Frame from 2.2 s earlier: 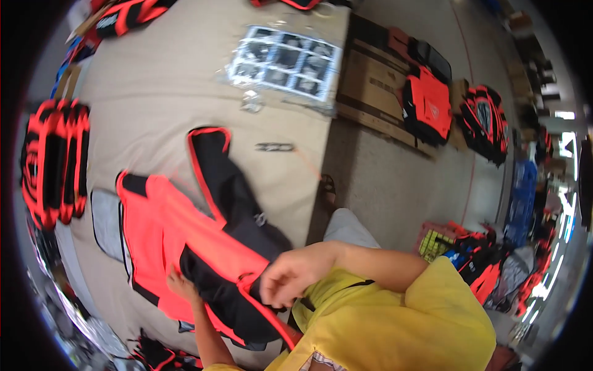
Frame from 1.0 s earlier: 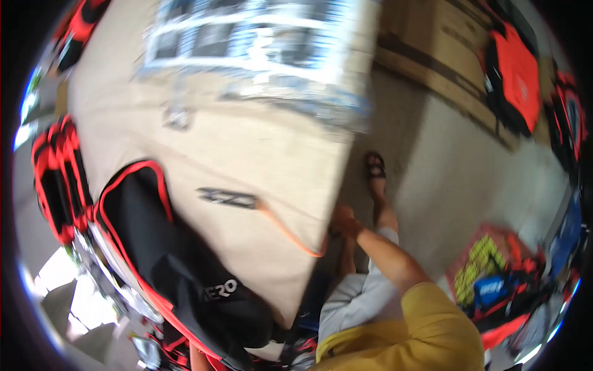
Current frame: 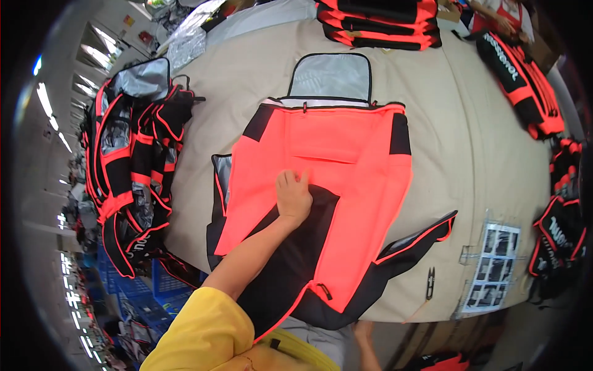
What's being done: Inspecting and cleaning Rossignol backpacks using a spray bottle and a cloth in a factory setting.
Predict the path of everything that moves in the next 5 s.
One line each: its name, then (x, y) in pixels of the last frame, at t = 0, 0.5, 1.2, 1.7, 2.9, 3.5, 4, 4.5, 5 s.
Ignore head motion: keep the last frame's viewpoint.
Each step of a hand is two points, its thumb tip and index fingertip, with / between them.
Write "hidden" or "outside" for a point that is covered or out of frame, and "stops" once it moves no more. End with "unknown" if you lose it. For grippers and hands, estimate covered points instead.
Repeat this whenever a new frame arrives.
white spray bottle with blue head: hidden outside (287, 176) (315, 193) (317, 192) (306, 203) (307, 204) (313, 198) (310, 196)
left hand: (299, 184)/(302, 168) (309, 189)/(313, 170) (305, 194)/(310, 177) (308, 194)/(313, 176) unknown
right hand: (351, 318)/(356, 310) outside (296, 158)/(304, 162) (321, 182)/(327, 186) (321, 180)/(329, 187) (315, 186)/(327, 183) (316, 188)/(330, 182) (314, 180)/(328, 181) (312, 181)/(326, 183)

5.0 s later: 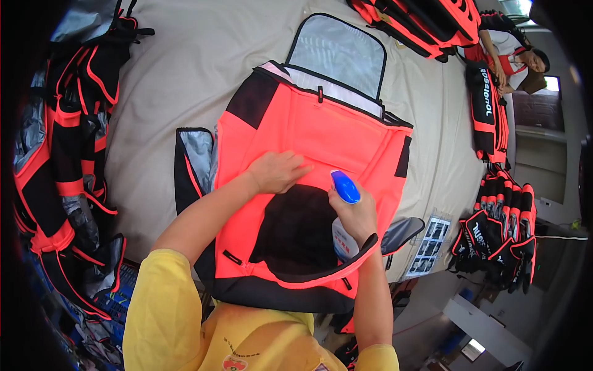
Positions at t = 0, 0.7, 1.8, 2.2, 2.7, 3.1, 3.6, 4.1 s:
white spray bottle with blue head: (346, 219) (346, 219) (366, 239) (368, 243) (373, 241) (437, 248) (433, 212) (433, 212)
left hand: (296, 181)/(309, 169) (296, 179)/(309, 167) (289, 178)/(306, 167) (289, 179)/(305, 169) (291, 178)/(307, 168) (290, 183)/(307, 170) (280, 169)/(284, 147) (312, 191)/(309, 146)
right hand: (333, 193)/(338, 190) (333, 193)/(338, 189) (359, 222)/(369, 208) (365, 228)/(376, 213) (368, 225)/(383, 208) (474, 250)/(474, 245) (403, 230)/(404, 229) (315, 171)/(321, 173)

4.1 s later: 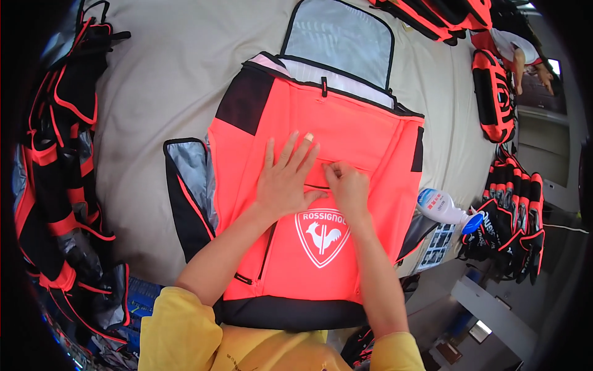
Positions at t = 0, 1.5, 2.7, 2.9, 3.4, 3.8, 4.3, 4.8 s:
white spray bottle with blue head: (448, 211) (448, 211) (449, 211) (446, 212) (406, 324) (369, 298) (339, 253) hidden
left hand: (321, 195)/(316, 146) (322, 194)/(317, 146) (323, 190)/(313, 141) (326, 215)/(333, 194) (316, 223)/(327, 203) (300, 202)/(314, 178) (302, 193)/(324, 173) (300, 187)/(312, 171)
right hand: (323, 172)/(329, 173) (328, 171)/(334, 175) (476, 220)/(487, 220) (464, 223)/(476, 219) (420, 328)/(434, 326) (363, 298)/(370, 297) (324, 255)/(327, 249) (339, 169)/(344, 165)

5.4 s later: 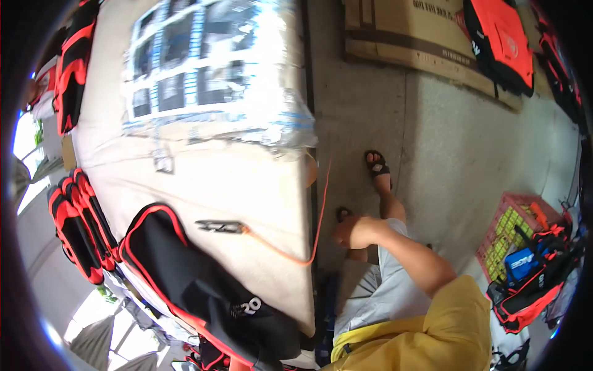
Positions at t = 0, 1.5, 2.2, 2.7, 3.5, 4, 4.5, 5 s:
dark blue-grey cloth: hidden (190, 275) (187, 254) (188, 253) (190, 254) (190, 257) (197, 260) (198, 289)
left hand: (214, 293)/(200, 287) (230, 305)/(221, 304) (225, 294)/(213, 297) (228, 295)/(215, 298) (228, 297)/(216, 299) (227, 298)/(215, 299) (240, 298)/(229, 300) (229, 304)/(219, 304)
right hand: (348, 243)/(347, 242) (208, 285)/(205, 281) (198, 268)/(198, 263) (201, 269)/(199, 263) (199, 266)/(201, 263) (199, 268)/(200, 265) (205, 274)/(211, 269) (199, 292)/(198, 285)

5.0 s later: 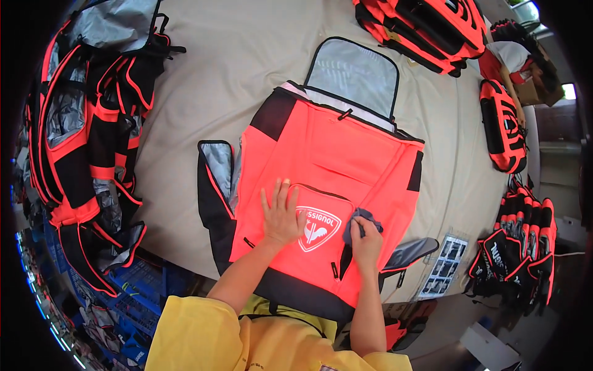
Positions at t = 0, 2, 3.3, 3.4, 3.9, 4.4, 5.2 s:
neon red and black Rossignol backpack: (326, 204) (326, 204) (326, 204) (326, 204) (326, 204) (305, 217) (303, 213)
left hand: (304, 212)/(295, 188) (202, 310)/(197, 308) (293, 292)/(305, 282) (296, 293)/(308, 284) (251, 288)/(258, 273) (247, 312)/(245, 295) (308, 184)/(307, 172)
right hand: (356, 221)/(359, 217) (365, 246)/(367, 237) outside outside (394, 359)/(384, 305) (327, 215)/(349, 198) (321, 220)/(340, 204)

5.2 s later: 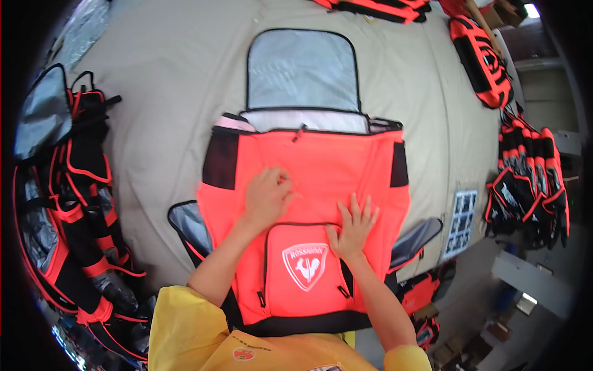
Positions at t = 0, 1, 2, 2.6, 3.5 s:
left hand: (299, 197)/(293, 184) (382, 155)/(380, 150) (362, 261)/(350, 256) (323, 262)/(314, 263) (312, 253)/(311, 253)
right hand: (325, 225)/(340, 202) (333, 224)/(348, 202) (342, 217)/(353, 201) (324, 220)/(334, 207) (318, 216)/(328, 211)

